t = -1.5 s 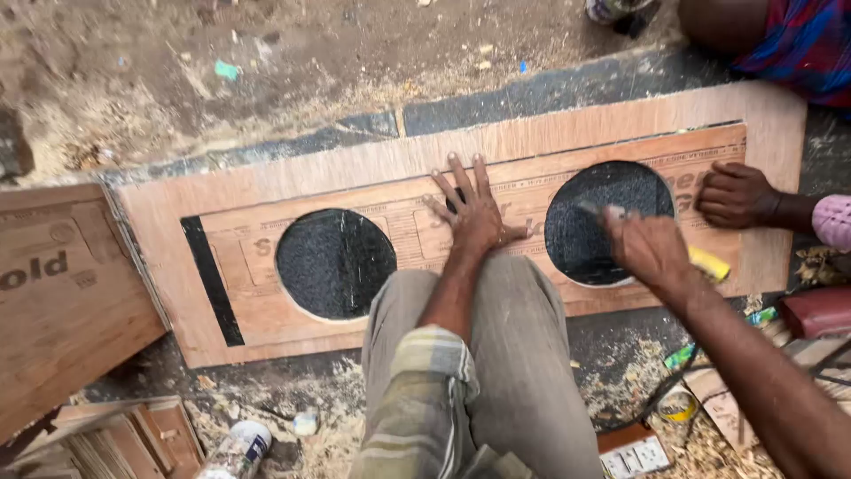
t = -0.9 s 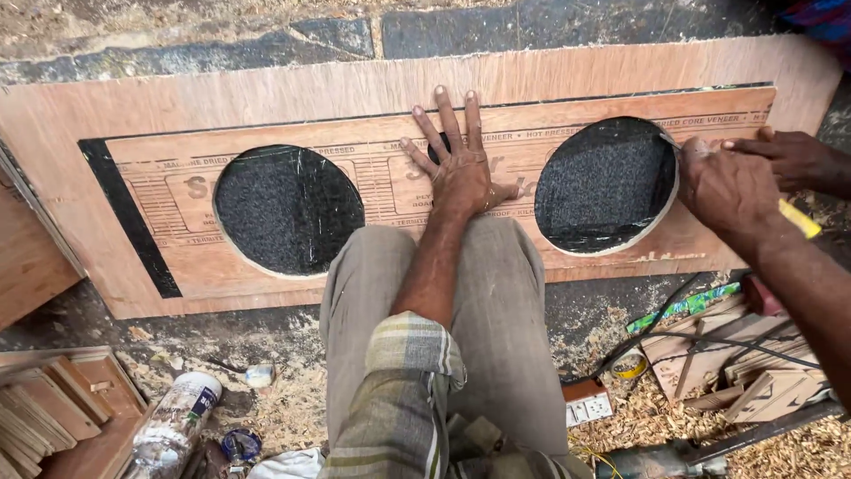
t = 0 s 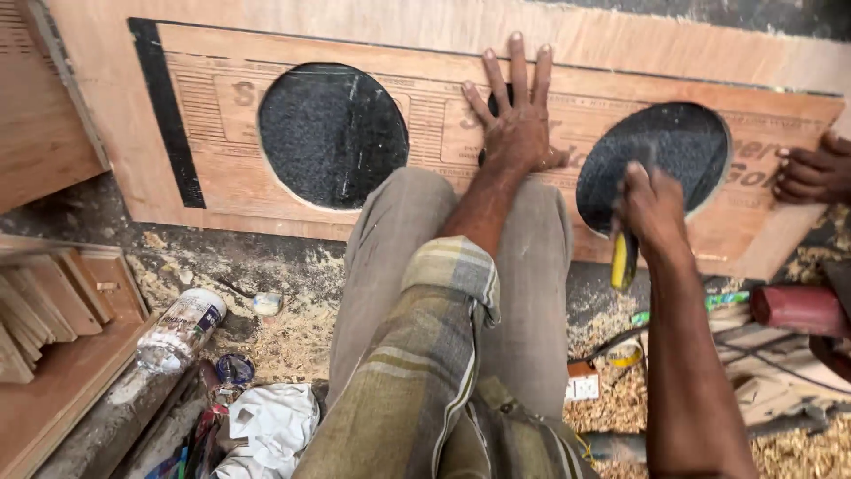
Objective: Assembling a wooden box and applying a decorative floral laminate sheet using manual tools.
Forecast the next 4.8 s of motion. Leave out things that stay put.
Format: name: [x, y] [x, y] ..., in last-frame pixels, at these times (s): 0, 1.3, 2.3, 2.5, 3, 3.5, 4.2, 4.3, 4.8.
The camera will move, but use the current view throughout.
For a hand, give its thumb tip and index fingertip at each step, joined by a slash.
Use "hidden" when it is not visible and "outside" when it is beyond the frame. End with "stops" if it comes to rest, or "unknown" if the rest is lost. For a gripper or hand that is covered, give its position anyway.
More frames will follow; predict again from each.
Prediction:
yellow-handled cutting tool: [629, 233] [835, 203] [697, 167] [649, 129] [650, 103] [649, 242] [830, 162] [729, 148] [598, 261]
left hand: [567, 160]/[541, 48] [573, 151]/[546, 39] [571, 153]/[550, 38] [575, 144]/[547, 32] [579, 94]/[532, 13] [592, 85]/[551, 16] [570, 97]/[530, 24] [567, 97]/[528, 27] [568, 93]/[535, 21]
right hand: [632, 164]/[624, 185] [753, 147]/[772, 178] [729, 125]/[720, 129] [681, 68]/[671, 70] [690, 57]/[677, 70] [609, 178]/[626, 192] [745, 110]/[761, 113] [724, 154]/[739, 170] [600, 211]/[593, 232]

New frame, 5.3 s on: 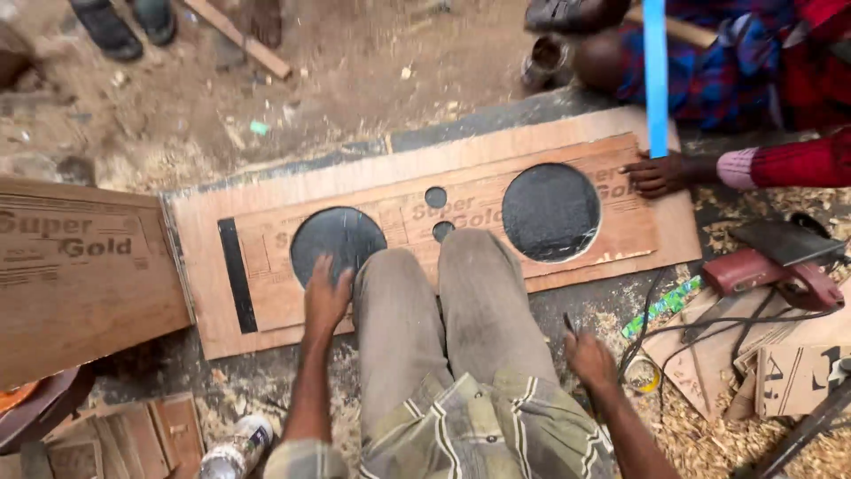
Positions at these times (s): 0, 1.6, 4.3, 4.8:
plywood panel with round holes and green floral laminate: [439, 224] [463, 257] [574, 341] [586, 320]
round floral laminate cutout: hidden hidden [537, 402] [559, 325]
left hand: [349, 270]/[327, 254] [375, 256]/[373, 264] [445, 430]/[456, 406] [454, 384]/[463, 365]
right hand: [568, 333]/[578, 342] [623, 301]/[611, 277] unknown

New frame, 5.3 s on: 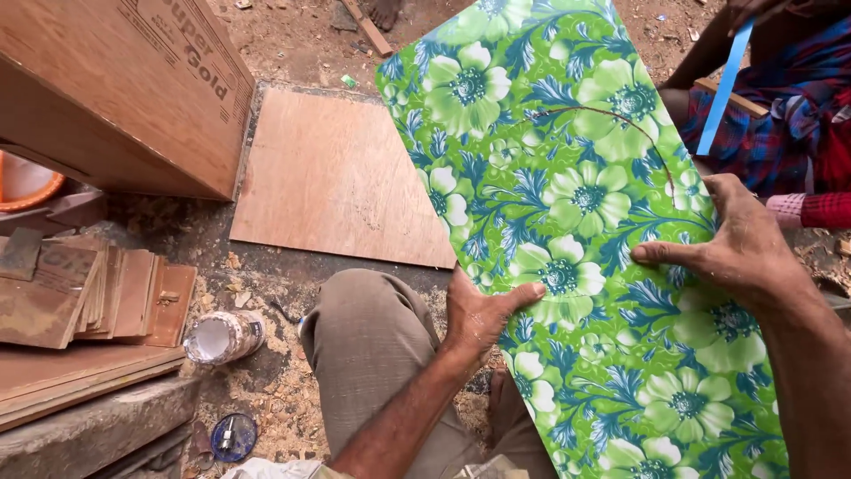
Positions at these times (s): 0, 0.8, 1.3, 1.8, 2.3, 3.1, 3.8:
plywood panel with round holes and green floral laminate: [592, 266] [562, 255] [555, 274] [549, 279] [546, 272] [582, 353] [586, 406]
round floral laminate cutout: [578, 210] [554, 223] [545, 236] [547, 232] [546, 224] [535, 249] [538, 263]
left hand: [540, 288]/[512, 253] [480, 182]/[421, 195] [476, 173]/[414, 191] [472, 173]/[419, 189] [444, 199]/[412, 200] [479, 294]/[426, 288] [491, 299]/[438, 279]
right hand: [639, 255]/[696, 191] [549, 145]/[607, 117] [508, 149]/[589, 54] [506, 151]/[582, 46] [537, 105]/[559, 96] [611, 256]/[613, 243] [568, 323]/[659, 216]

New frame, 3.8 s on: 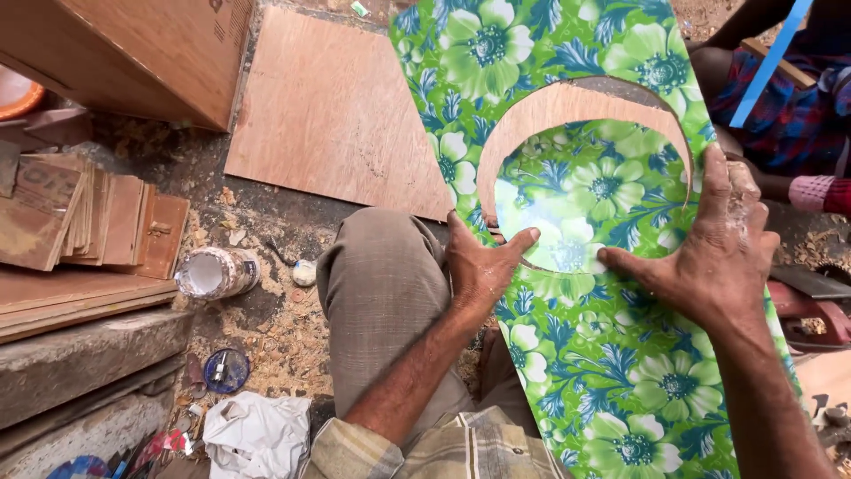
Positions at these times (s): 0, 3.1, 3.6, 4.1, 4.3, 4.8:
plywood panel with round holes and green floral laminate: [625, 339] hidden hidden hidden [656, 393] [628, 429]
left hand: [535, 231]/[477, 212] outside outside [511, 292]/[472, 253] [530, 366]/[487, 320] [463, 468]/[451, 449]

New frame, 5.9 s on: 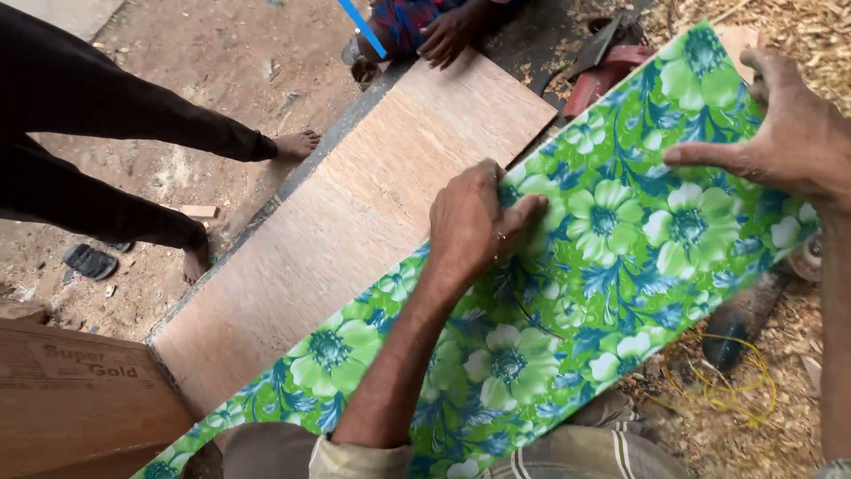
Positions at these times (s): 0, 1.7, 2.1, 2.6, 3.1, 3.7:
plywood panel with round holes and green floral laminate: [492, 346] [485, 351] [476, 370] [479, 363] [477, 366] [487, 385]
round floral laminate cutout: [601, 239] [594, 257] [601, 268] [598, 255] [594, 266] [601, 278]
left hand: [543, 205]/[501, 195] [530, 243]/[495, 217] [532, 250]/[497, 225] [537, 251]/[495, 221] [528, 245]/[485, 225] [541, 247]/[503, 214]
right hand: [680, 165]/[762, 62] [773, 249]/[789, 237] [669, 292]/[648, 273] [599, 346]/[608, 307] [596, 352]/[605, 310] [595, 343]/[616, 314]

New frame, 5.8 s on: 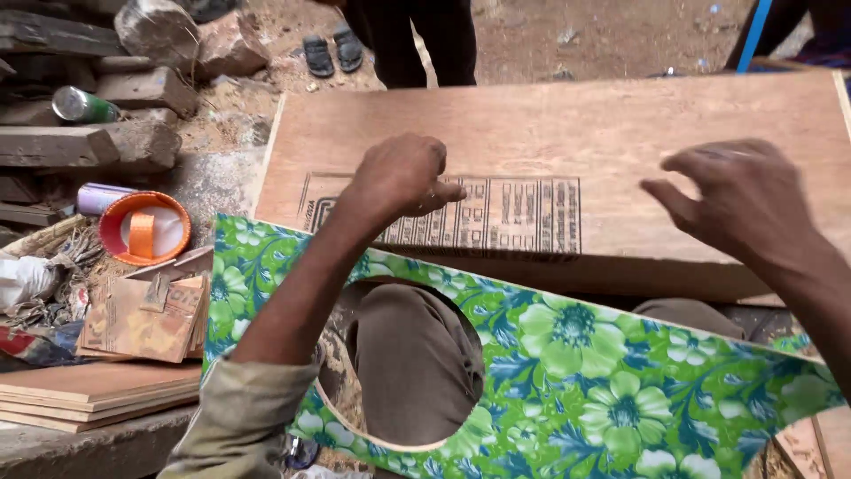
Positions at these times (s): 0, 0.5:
large plywood box: [558, 186] [561, 209]
left hand: [461, 198]/[427, 184] [483, 118]/[460, 102]
right hand: [650, 188]/[674, 173] [560, 100]/[596, 122]

